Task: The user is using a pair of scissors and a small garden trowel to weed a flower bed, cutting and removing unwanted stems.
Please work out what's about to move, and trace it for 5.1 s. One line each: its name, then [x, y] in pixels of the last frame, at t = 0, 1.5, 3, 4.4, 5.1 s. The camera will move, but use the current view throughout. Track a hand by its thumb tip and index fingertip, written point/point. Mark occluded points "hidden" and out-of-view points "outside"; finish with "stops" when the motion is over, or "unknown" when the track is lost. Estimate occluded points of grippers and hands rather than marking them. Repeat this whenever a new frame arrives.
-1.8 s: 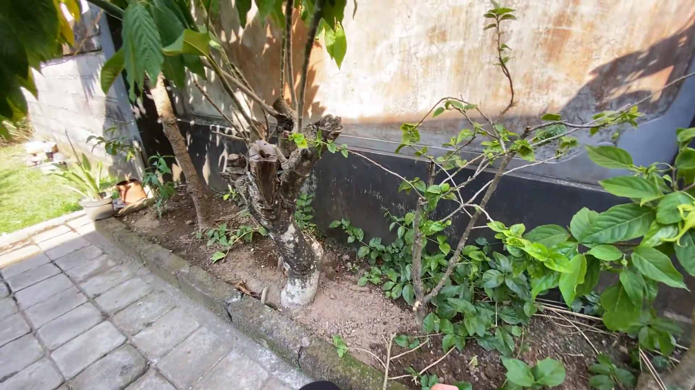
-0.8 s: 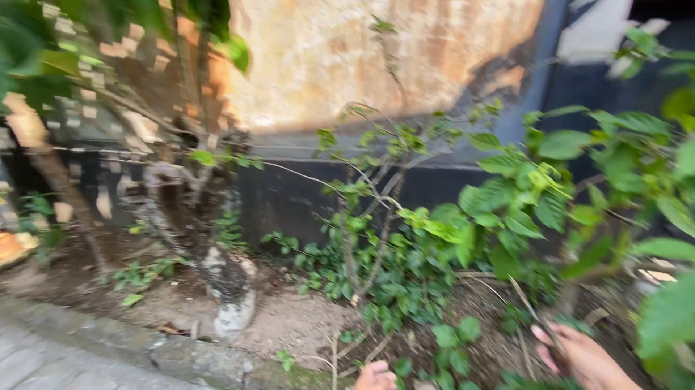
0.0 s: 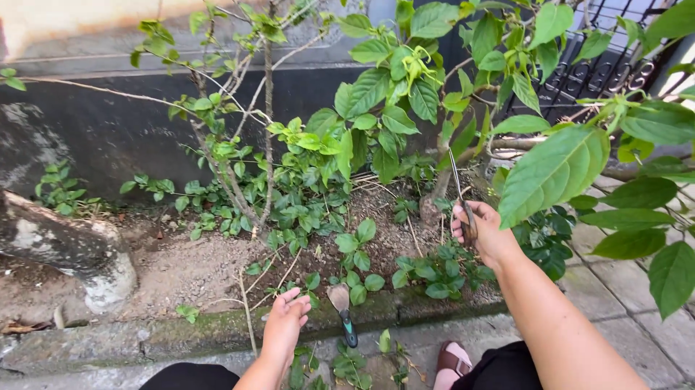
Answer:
metal scissors with brown handles: [465, 208] [443, 269] [452, 291] [461, 291] [459, 297]
left hand: [300, 302]/[300, 291] [273, 283]/[274, 278] [404, 288]/[403, 285] [413, 288]/[413, 289] [415, 294]/[416, 297]
right hand: [458, 209]/[459, 208] [449, 283]/[450, 274] [451, 292]/[448, 295] [462, 293]/[461, 297] [460, 301]/[458, 300]

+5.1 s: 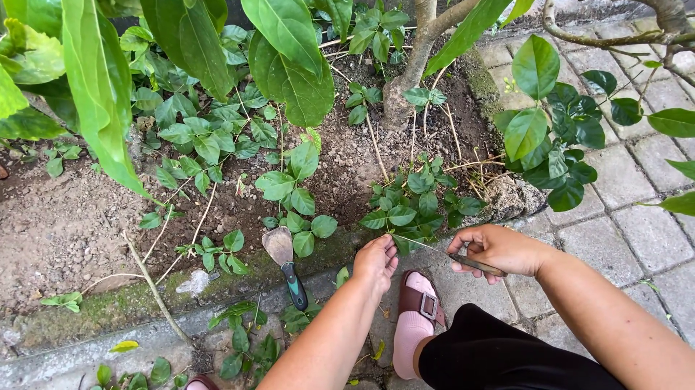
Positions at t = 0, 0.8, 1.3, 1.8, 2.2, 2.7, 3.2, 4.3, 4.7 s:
metal scissors with brown handles: [453, 257] [446, 257] [439, 254] [433, 251] [425, 250] [339, 272] [341, 271] [311, 283] [174, 332]
left hand: [388, 236]/[390, 237] [383, 239]/[385, 239] [384, 234]/[387, 237] [390, 230]/[392, 233] [392, 237]/[395, 241] [304, 286]/[289, 286] [227, 327]/[224, 312] [187, 383]/[179, 359] [196, 329]/[215, 339]
right hand: [455, 267]/[450, 258] [444, 268]/[445, 260] [436, 263]/[436, 257] [427, 261]/[430, 255] [417, 262]/[424, 256] [340, 288]/[345, 274] [346, 292]/[352, 272] [312, 298]/[313, 284] [199, 375]/[187, 353]

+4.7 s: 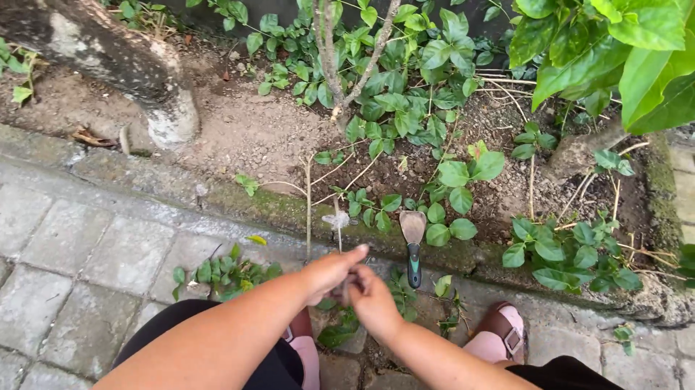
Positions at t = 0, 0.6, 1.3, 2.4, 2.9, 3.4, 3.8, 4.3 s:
metal scissors with brown handles: [341, 245] [321, 236] [327, 245] [348, 252] [350, 238] [345, 242] [315, 244] [317, 241]
small garden trowel with black and teal handle: [413, 245] [405, 250] [461, 229] [467, 237] [473, 234] [480, 230] [456, 225] hidden
left hand: [360, 251]/[360, 268] [324, 245]/[329, 256] [332, 253]/[325, 262] [347, 263]/[338, 272] [351, 259]/[348, 264] [342, 264]/[334, 272] [319, 249]/[310, 256] [322, 245]/[314, 255]
right hand: [347, 286]/[344, 266] [400, 273]/[418, 257] [468, 237]/[475, 226] [474, 235]/[477, 231] unknown

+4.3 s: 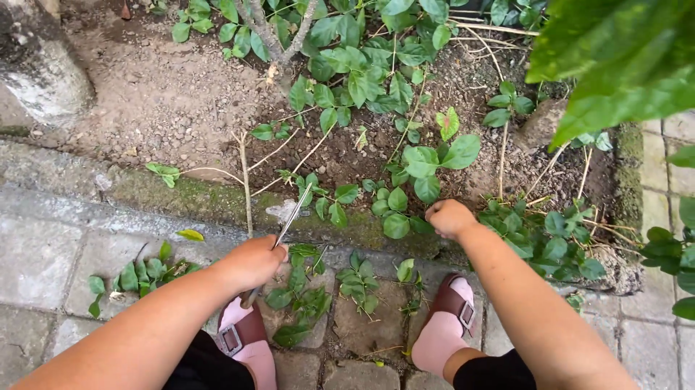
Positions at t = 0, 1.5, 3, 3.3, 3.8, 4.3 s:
metal scissors with brown handles: [279, 241] [283, 236] [290, 234] [291, 236] [284, 233] [305, 229]
small garden trowel with black and teal handle: hidden [442, 197] [444, 210] [444, 213] [433, 222] [458, 210]
left hand: [285, 247]/[277, 257] [287, 244]/[280, 255] [295, 245]/[289, 254] [295, 248]/[289, 258] [287, 247]/[285, 257] [309, 240]/[301, 252]
right hand: [427, 217]/[428, 222] [448, 204]/[450, 196] [448, 214]/[450, 210] [445, 214]/[447, 213] [433, 228]/[436, 223] [466, 209]/[470, 208]

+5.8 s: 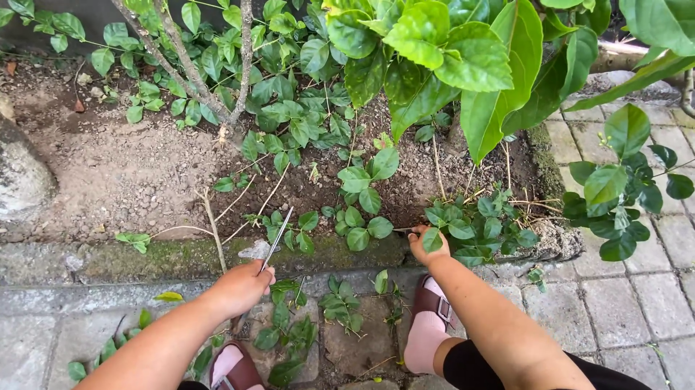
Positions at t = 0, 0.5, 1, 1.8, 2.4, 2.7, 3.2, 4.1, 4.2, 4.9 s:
right hand: [410, 235]/[414, 231] [410, 239]/[414, 234] [410, 240]/[415, 235] [411, 242]/[415, 236] [412, 243]/[415, 236] [412, 244]/[415, 236] [412, 226]/[416, 227] [409, 236]/[412, 229] [409, 234]/[412, 229] [424, 232]/[418, 226]

